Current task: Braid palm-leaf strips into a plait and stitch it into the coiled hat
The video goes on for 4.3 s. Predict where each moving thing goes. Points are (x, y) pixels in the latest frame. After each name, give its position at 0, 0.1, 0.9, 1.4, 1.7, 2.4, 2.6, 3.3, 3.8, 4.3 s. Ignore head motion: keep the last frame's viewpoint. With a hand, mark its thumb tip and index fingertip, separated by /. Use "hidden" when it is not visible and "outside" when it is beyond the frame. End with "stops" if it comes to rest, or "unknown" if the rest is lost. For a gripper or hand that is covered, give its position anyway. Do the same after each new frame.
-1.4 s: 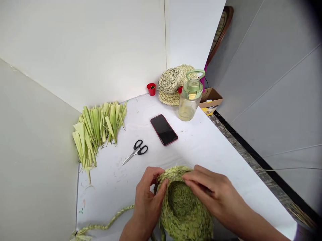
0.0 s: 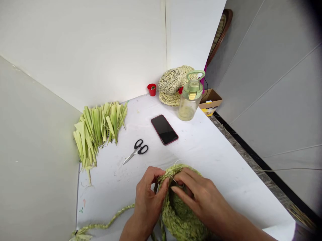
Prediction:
sewing needle with white thread: (174, 180) (175, 181) (167, 171) (159, 125) (171, 118) (174, 179) (172, 178) (169, 177) stops
right hand: (177, 184)/(175, 187) (179, 186)/(179, 193) (168, 167)/(168, 171) (159, 126)/(166, 133) (173, 121)/(175, 123) (181, 181)/(178, 189) (179, 182)/(176, 190) (176, 180)/(170, 183) (177, 180)/(172, 187) (178, 183)/(175, 193)

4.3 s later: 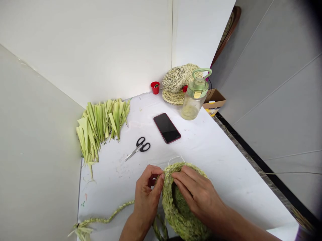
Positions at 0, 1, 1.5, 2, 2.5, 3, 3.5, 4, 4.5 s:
green coiled palm-leaf hat: (185, 204) (187, 205) (191, 204) (192, 202) (190, 201) (185, 202) (185, 203) (186, 204) (187, 206)
sewing needle with white thread: (170, 174) (166, 166) (165, 166) (156, 116) (173, 129) (175, 176) (174, 176) (172, 174) (166, 167)
left hand: (163, 173)/(163, 177) (167, 178)/(171, 178) (166, 178)/(172, 179) (167, 178)/(172, 179) (166, 180)/(170, 173) (163, 178)/(162, 176) (163, 179)/(165, 179) (163, 179)/(167, 181) (165, 179)/(170, 180)
right hand: (180, 181)/(177, 191) (178, 177)/(166, 167) (166, 164)/(167, 167) (157, 116)/(163, 124) (178, 136)/(177, 139) (184, 180)/(175, 182) (181, 182)/(177, 189) (181, 180)/(173, 184) (182, 181)/(168, 172)

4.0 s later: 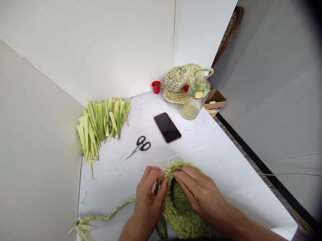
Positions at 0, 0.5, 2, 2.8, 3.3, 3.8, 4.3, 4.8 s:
sewing needle with white thread: (173, 173) (167, 166) (177, 172) (175, 176) stops
right hand: (181, 179)/(173, 183) (182, 179)/(168, 171) (184, 174)/(179, 180) (184, 183)/(181, 192) (183, 182)/(181, 190) (182, 179)/(178, 187) (184, 182)/(181, 190) (183, 183)/(181, 192)

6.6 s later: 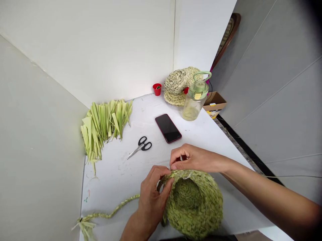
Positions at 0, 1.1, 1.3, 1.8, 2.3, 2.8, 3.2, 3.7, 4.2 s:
green coiled palm-leaf hat: (194, 202) (191, 194) (191, 193) (188, 195) stops
sewing needle with white thread: (171, 169) (190, 125) (184, 156) (178, 172) (177, 171) (175, 169) (176, 171) stops
left hand: (170, 178)/(172, 176) (167, 176)/(165, 169) (167, 175)/(168, 174) stops
right hand: (171, 168)/(174, 172) (189, 130)/(188, 132) (189, 157)/(186, 159) (186, 177)/(182, 184) (184, 176)/(181, 184) (183, 174)/(179, 181) (187, 180)/(177, 182) (189, 178)/(179, 181) (185, 174)/(179, 181)

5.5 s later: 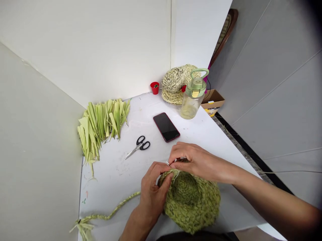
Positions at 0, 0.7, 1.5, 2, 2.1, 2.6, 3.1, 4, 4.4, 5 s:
green coiled palm-leaf hat: (191, 199) (193, 194) (188, 195) (188, 194) (188, 194) (190, 194) (187, 193) (192, 191) (190, 190) (188, 191)
sewing needle with white thread: (168, 163) (188, 116) (179, 172) (177, 172) (177, 171) (174, 169) (166, 163) (167, 132) (179, 135) (178, 172)
left hand: (170, 174)/(174, 172) (170, 171)/(172, 169) (167, 169)/(165, 169) (168, 169)/(166, 171) (168, 169)/(166, 171) (169, 170)/(169, 174) (168, 172)/(169, 173) (169, 170)/(170, 172) (171, 175)/(168, 170) (171, 174)/(166, 168)
right hand: (173, 163)/(172, 169) (187, 116)/(189, 124) (188, 178)/(183, 185) (186, 177)/(181, 183) (186, 176)/(183, 185) (181, 172)/(177, 179) (180, 169)/(174, 171) (168, 134)/(175, 143) (184, 142)/(184, 145) (190, 179)/(189, 188)

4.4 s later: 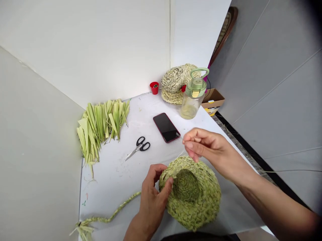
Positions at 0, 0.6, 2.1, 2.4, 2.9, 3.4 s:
sewing needle with white thread: (180, 137) (179, 174) (178, 173) (180, 175) (180, 175) (178, 173)
left hand: (171, 177)/(169, 171) (172, 176)/(167, 169) (168, 173)/(168, 173) stops
right hand: (185, 144)/(185, 147) (191, 181)/(190, 191) (187, 176)/(181, 182) (188, 177)/(184, 185) (189, 177)/(188, 188) (185, 174)/(185, 186)

